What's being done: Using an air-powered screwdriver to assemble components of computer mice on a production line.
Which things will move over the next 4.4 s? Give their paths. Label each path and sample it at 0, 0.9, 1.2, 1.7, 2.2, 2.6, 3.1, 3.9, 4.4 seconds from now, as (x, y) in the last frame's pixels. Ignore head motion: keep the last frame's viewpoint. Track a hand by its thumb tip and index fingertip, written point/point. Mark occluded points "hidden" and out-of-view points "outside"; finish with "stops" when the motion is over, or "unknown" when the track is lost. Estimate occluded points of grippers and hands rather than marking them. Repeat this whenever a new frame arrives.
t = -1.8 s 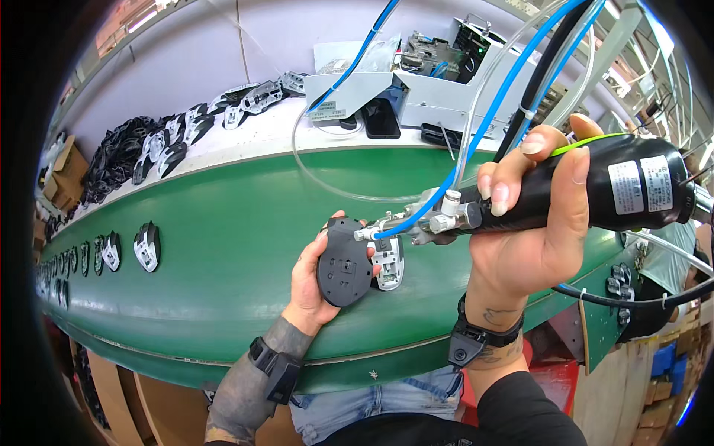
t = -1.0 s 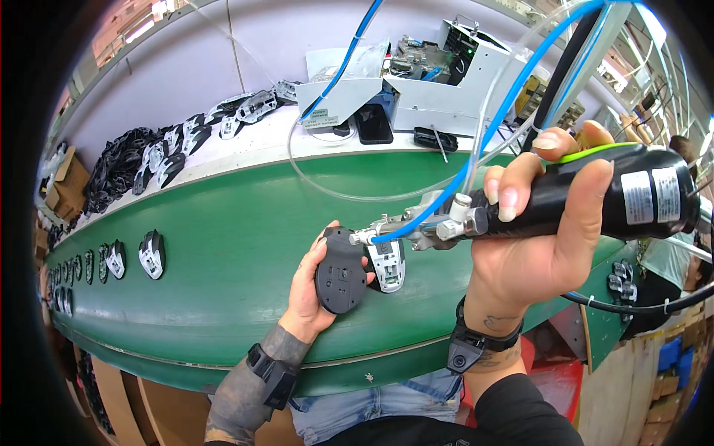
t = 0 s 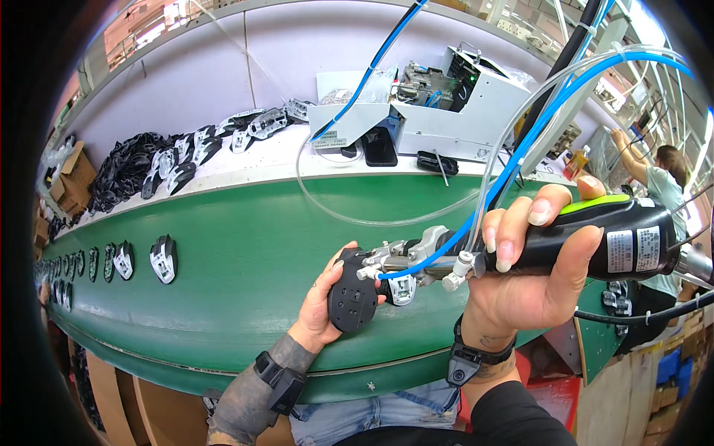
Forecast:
black air-powered screwdriver: (541, 243) (475, 278) (463, 277) (464, 267) (454, 280) (456, 281) (509, 254) (544, 229) (521, 218)
black and white computer mouse: (351, 291) (306, 267) (305, 269) (307, 268) (322, 274) (323, 275) (365, 272) stops
black and white computer mouse: (163, 259) (163, 259) (163, 259) (163, 259) (163, 259) (163, 259) (163, 259) (321, 277) (341, 284)
left hand: (339, 264)/(357, 243) (292, 245)/(306, 228) (293, 248)/(307, 226) (298, 247)/(308, 229) (312, 251)/(326, 234) (312, 252)/(325, 234) (287, 235)/(264, 215) (311, 248)/(326, 235) (326, 264)/(346, 241)
right hand: (605, 241)/(588, 170) (596, 270)/(566, 189) (588, 276)/(558, 186) (590, 258)/(553, 167) (585, 276)/(550, 175) (589, 284)/(551, 185) (592, 210)/(562, 156) (587, 208)/(574, 165) (596, 196)/(564, 139)

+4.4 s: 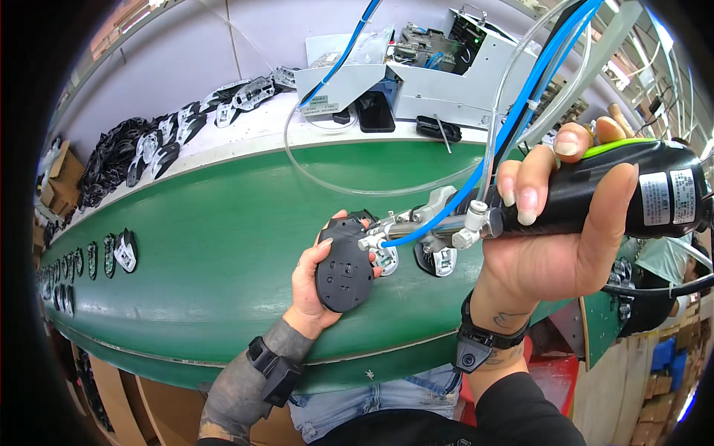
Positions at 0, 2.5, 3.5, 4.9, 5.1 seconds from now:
black air-powered screwdriver: (552, 201) (514, 261) (542, 254) (543, 225) (553, 244)
black and white computer mouse: (344, 265) (327, 258) (295, 240) (320, 252) (349, 268)
left hand: (326, 242)/(347, 214) (332, 240)/(335, 208) (302, 220)/(300, 196) (336, 242)/(318, 204) (274, 216)/(255, 191)
right hand: (636, 186)/(602, 116) (670, 271)/(632, 148) (674, 241)/(651, 155) (572, 188)/(563, 118) (570, 209)/(570, 147)

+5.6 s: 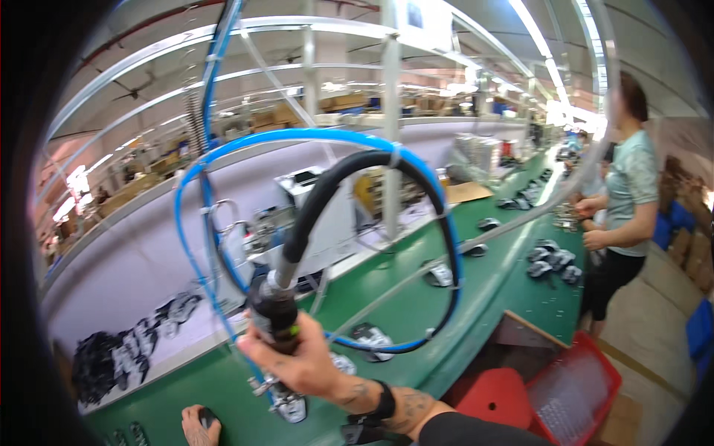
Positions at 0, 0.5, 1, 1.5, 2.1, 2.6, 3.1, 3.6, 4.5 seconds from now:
black air-powered screwdriver: (276, 329) (266, 334) (284, 344) (280, 342) (291, 336) (279, 341) (280, 344) (290, 361) (290, 383)
black and white computer mouse: (207, 420) (254, 419) (273, 418) (279, 420) (263, 410) (266, 413) (266, 415) (249, 410) (236, 416)
left hand: (213, 424)/(201, 413) (235, 403)/(250, 397) (263, 405)/(278, 390) (267, 406)/(284, 391) (251, 400)/(259, 387) (253, 404)/(261, 385) (254, 405)/(263, 384) (239, 401)/(242, 388) (243, 407)/(239, 384)
right hand: (244, 345)/(246, 316) (240, 343)/(243, 323) (290, 317)/(270, 288) (285, 320)/(267, 291) (297, 311)/(278, 283) (277, 326)/(266, 291) (288, 321)/(265, 289) (307, 334)/(268, 299) (272, 371)/(254, 328)

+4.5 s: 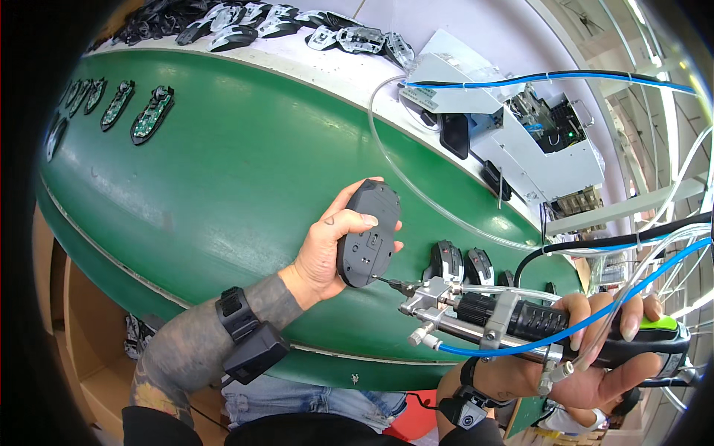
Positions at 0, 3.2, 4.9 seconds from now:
black air-powered screwdriver: (563, 332) (582, 304) hidden
black and white computer mouse: (368, 233) (426, 242) (426, 242)
left hand: (369, 218)/(382, 182) (190, 329)/(181, 325) unknown
right hand: (653, 368)/(657, 301) (670, 308)/(663, 250) unknown

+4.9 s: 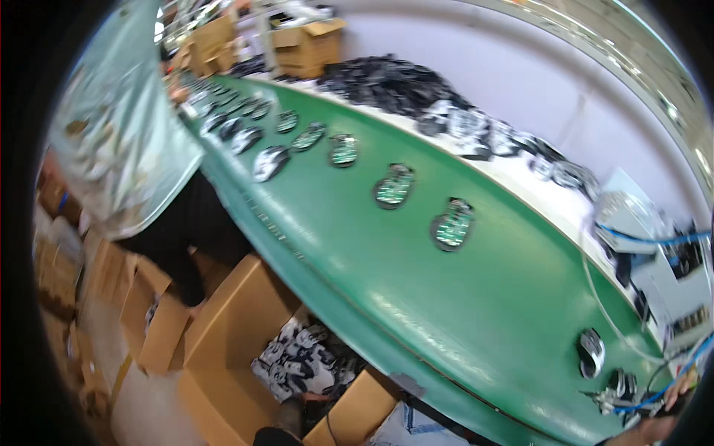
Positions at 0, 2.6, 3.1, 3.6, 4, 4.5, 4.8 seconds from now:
black air-powered screwdriver: hidden hidden (685, 374) (679, 344) (677, 375) (688, 363) (689, 364)
black and white mouse top shell: hidden hidden hidden hidden (514, 324) (508, 247) (513, 249)

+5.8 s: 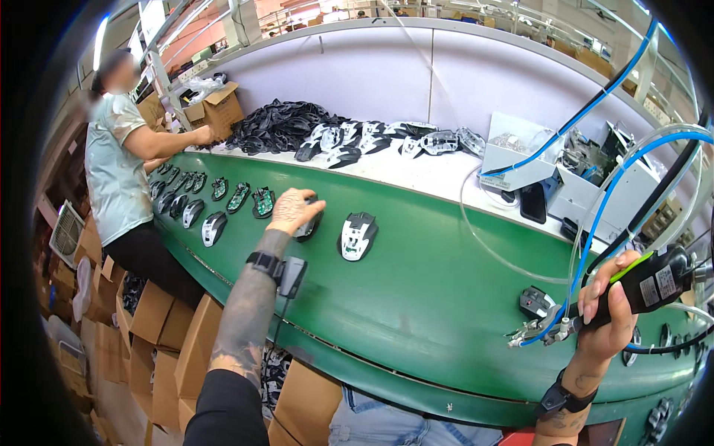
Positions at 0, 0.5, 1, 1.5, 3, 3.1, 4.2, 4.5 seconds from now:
black air-powered screwdriver: (608, 301) (585, 251) (632, 296) (585, 274) (590, 275) (589, 274) (608, 277) (605, 277)
black and white mouse top shell: (307, 216) (299, 203) (369, 228) (377, 225) (448, 291) (450, 292) (456, 303) (455, 299)
black mouse base with circuit board: (308, 222) hidden hidden hidden (448, 294) (450, 295) (454, 306) (454, 301)
left hand: (322, 205)/(312, 195) (325, 203)/(321, 190) (376, 230)/(374, 207) (366, 224)/(374, 219) (446, 273)/(463, 260) (447, 274)/(463, 261) (455, 283)/(473, 277) (457, 277)/(469, 269)
right hand: (617, 285)/(622, 257) (560, 253)/(570, 245) (620, 319)/(615, 312) (569, 265)/(587, 219) (640, 256)/(646, 217) (637, 257)/(645, 216) (646, 263)/(654, 215) (647, 264)/(652, 214)

